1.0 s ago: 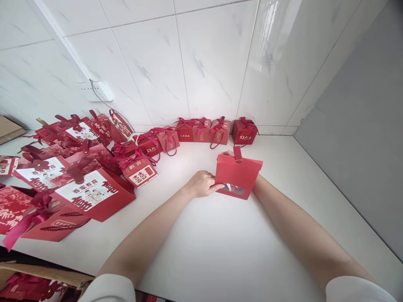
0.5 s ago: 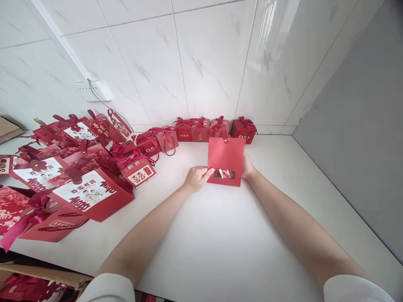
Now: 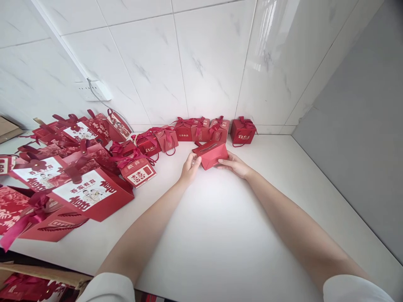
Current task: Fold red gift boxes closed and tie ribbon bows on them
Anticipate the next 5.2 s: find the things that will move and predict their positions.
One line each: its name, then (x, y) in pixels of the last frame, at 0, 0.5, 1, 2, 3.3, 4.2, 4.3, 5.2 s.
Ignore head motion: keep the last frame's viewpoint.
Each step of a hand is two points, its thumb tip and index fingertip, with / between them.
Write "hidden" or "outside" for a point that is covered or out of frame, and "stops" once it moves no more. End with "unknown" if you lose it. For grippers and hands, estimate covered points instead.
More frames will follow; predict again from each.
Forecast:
red gift box with clear window: (211, 154) (207, 156) (211, 152) (202, 154) (209, 177) (209, 177) (210, 177) (214, 181)
left hand: (201, 157)/(200, 160) (196, 157)/(194, 160) (200, 164)/(196, 150) (193, 156)/(191, 155) (208, 162)/(207, 162) (209, 164)/(210, 165) (210, 163)/(210, 164) (219, 165)/(214, 171)
right hand: (220, 160)/(215, 152) (216, 158)/(220, 159) (224, 154)/(222, 161) (215, 167)/(211, 153) (217, 163)/(214, 166) (219, 160)/(209, 165) (219, 161)/(210, 164) (215, 156)/(220, 158)

